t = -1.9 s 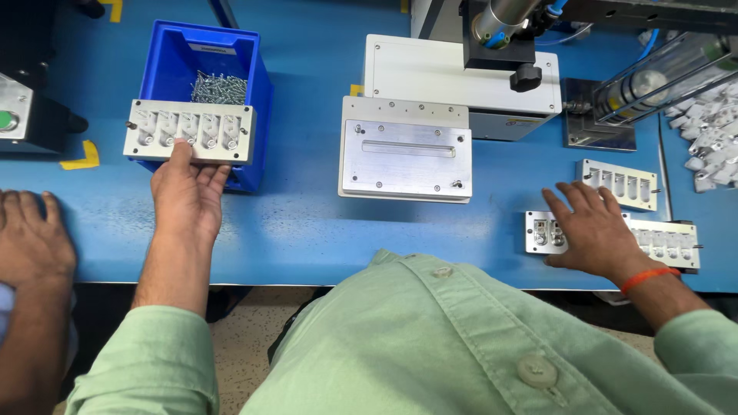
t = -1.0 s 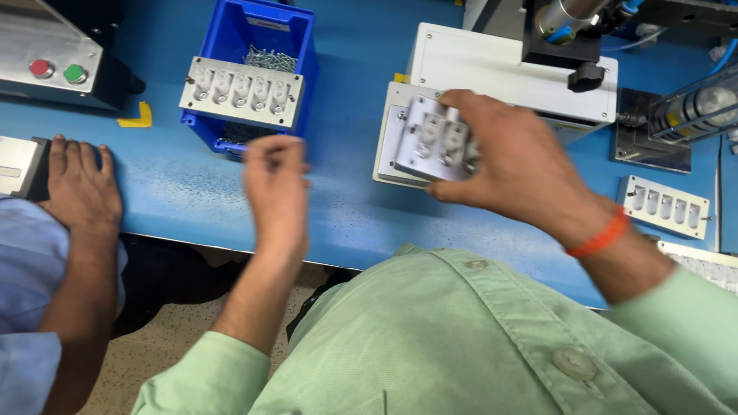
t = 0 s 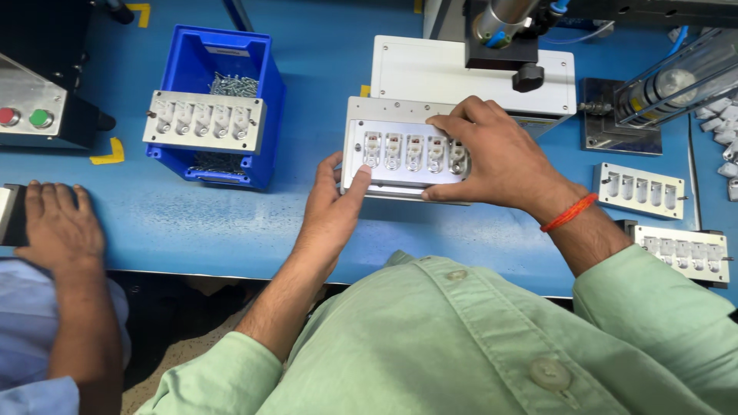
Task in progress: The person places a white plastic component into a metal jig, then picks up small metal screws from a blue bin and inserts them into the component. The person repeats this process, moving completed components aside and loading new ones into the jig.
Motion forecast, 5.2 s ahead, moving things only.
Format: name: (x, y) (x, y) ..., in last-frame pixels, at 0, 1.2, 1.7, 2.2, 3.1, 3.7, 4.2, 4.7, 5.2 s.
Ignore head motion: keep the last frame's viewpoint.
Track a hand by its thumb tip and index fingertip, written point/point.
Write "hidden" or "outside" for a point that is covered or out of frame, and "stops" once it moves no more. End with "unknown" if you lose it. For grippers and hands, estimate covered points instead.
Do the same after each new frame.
metal jig plate with five white components: (414, 153) (411, 155) (428, 145) stops
left hand: (366, 168)/(346, 154) (368, 168)/(349, 142) (350, 226)/(346, 217) (314, 240)/(316, 233) (299, 209)/(311, 239) (296, 202)/(308, 234) (298, 200)/(309, 233) stops
right hand: (423, 203)/(430, 122) (462, 203)/(462, 129) unknown

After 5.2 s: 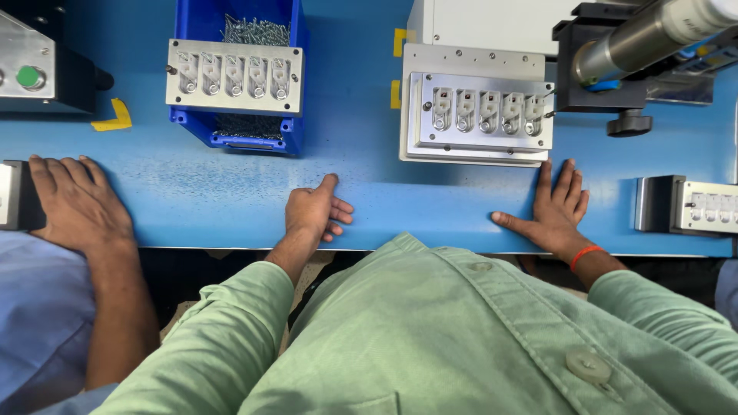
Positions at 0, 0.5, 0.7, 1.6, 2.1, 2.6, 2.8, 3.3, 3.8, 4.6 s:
small metal screw: hidden hidden hidden hidden hidden hidden (252, 75) (249, 69) (252, 51) (320, 113)
left hand: (334, 176)/(347, 209) (349, 198)/(343, 212) (379, 216)/(362, 215) (407, 210)/(401, 208) (223, 56)/(221, 45) (277, 96)/(266, 71) (262, 87)/(255, 71) (239, 57)/(247, 46) (250, 52)/(258, 43) (319, 123)/(329, 123)
right hand: (494, 220)/(552, 163) (493, 226)/(547, 166) (493, 235)/(541, 164) (497, 241)/(537, 167) (502, 240)/(543, 166) stops

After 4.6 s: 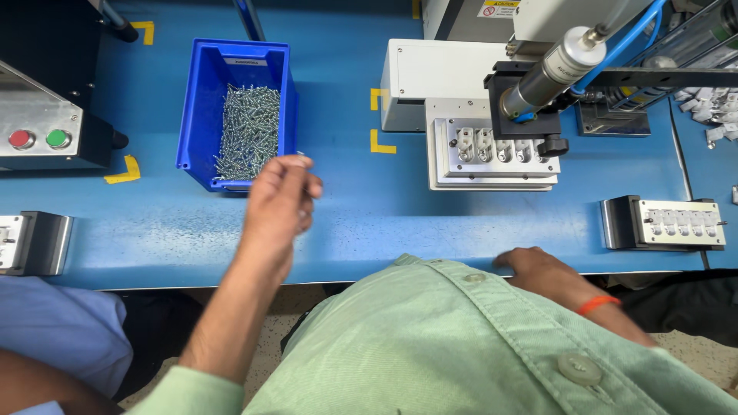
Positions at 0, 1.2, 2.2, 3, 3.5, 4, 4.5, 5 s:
small metal screw: (302, 157) (407, 180) (522, 169) (477, 150) hidden hidden hidden hidden
bunch of small metal screws: hidden hidden hidden (226, 127) (383, 118) (428, 132) (396, 156) (398, 162)
left hand: (302, 165)/(310, 165) (395, 175)/(410, 183) (258, 135)/(245, 121) (212, 110)/(232, 111) (369, 114)/(383, 110) (429, 119)/(442, 121) (387, 144)/(404, 158) (398, 152)/(409, 172)
right hand: (489, 284)/(500, 259) (420, 181)/(419, 162) (543, 177)/(546, 161) (485, 147)/(486, 137) (440, 139)/(433, 118) (468, 128)/(457, 124) (491, 133)/(492, 123) (460, 147)/(465, 125)

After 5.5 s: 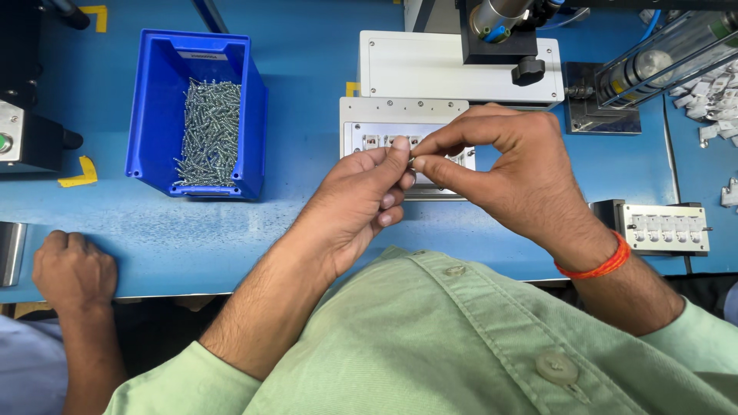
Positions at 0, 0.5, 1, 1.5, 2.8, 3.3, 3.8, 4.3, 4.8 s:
metal jig plate with five white components: (412, 151) (412, 151) (412, 151) (412, 151) (412, 151) (412, 151) (412, 151) (412, 151) (381, 114)
bunch of small metal screws: (404, 164) (348, 190) (341, 184) (333, 177) (347, 158) (339, 158) (225, 153) hidden hidden
left hand: (400, 137)/(416, 163) (360, 193)/(372, 179) (382, 174)/(386, 129) (341, 182)/(345, 161) (341, 160)/(347, 149) (345, 160)/(344, 154) (240, 150)/(237, 139) (228, 142)/(206, 131) (354, 176)/(352, 168)
right hand: (426, 165)/(425, 150) (425, 148)/(427, 141) (400, 161)/(399, 148) (407, 149)/(409, 136) (368, 174)/(367, 148) (397, 122)/(398, 113) (380, 138)/(381, 128) (377, 146)/(380, 127) (377, 167)/(376, 74)

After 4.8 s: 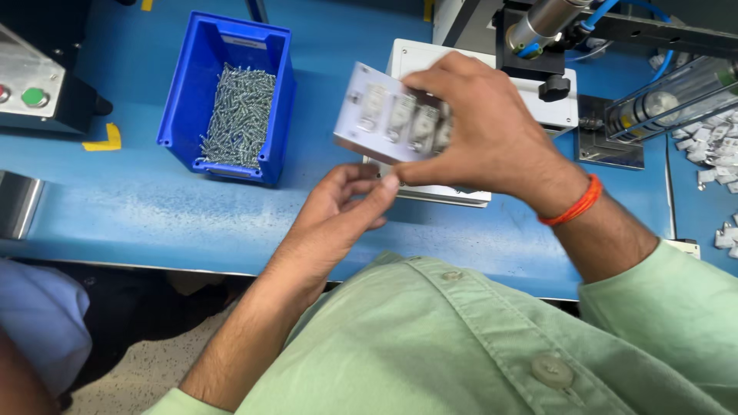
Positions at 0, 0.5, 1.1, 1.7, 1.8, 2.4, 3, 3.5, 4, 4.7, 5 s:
metal jig plate with five white components: (417, 124) (219, 125) (216, 121) (213, 109) (210, 109) (240, 109) (240, 109) (240, 109) (240, 109) (228, 61) (228, 50)
metal jig plate with five white components: (678, 251) (678, 251) (678, 251) (678, 251) (685, 261) (473, 155) (464, 161) (437, 151) stops
left hand: (384, 181)/(379, 173) (207, 131)/(223, 130) (206, 128)/(217, 129) (198, 115)/(210, 114) (197, 112)/(209, 113) (237, 139)/(244, 153) (397, 223)/(400, 155) (385, 241)/(367, 172) (262, 191)/(267, 192) (214, 79)/(228, 82) (247, 141)/(236, 108)
right hand: (406, 174)/(415, 87) (383, 222)/(364, 139) (611, 270)/(621, 240) (637, 295)/(636, 233) (640, 291)/(636, 234) (444, 189)/(443, 115) (458, 212)/(463, 127) (579, 34)/(576, 28) (602, 28)/(612, 15) (453, 271)/(473, 232) (441, 272)/(467, 226)

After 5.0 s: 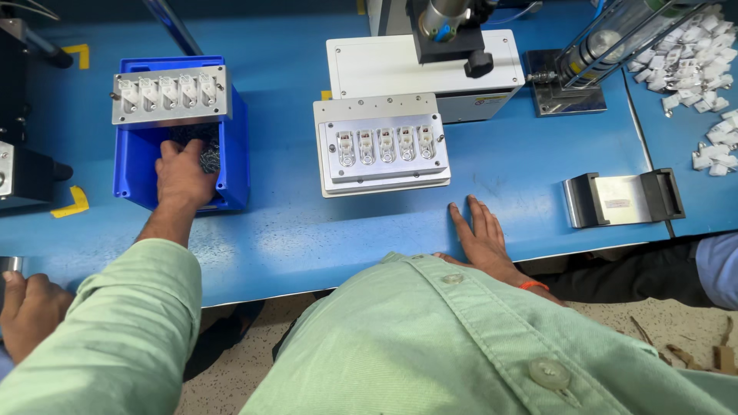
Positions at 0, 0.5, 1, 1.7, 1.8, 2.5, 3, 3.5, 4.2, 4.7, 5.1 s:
bunch of small metal screws: hidden (197, 167) (188, 156) (184, 152) (184, 153) (193, 163) hidden hidden (185, 163) (186, 155) (188, 173)
left hand: (220, 173)/(202, 145) (200, 166)/(194, 158) (162, 142)/(189, 137) (179, 146)/(179, 135) (179, 140)/(187, 130) (193, 159)/(191, 140) (207, 157)/(191, 164) (217, 180)/(200, 173) (209, 163)/(201, 165) (196, 149)/(187, 157) (180, 151)/(190, 156)

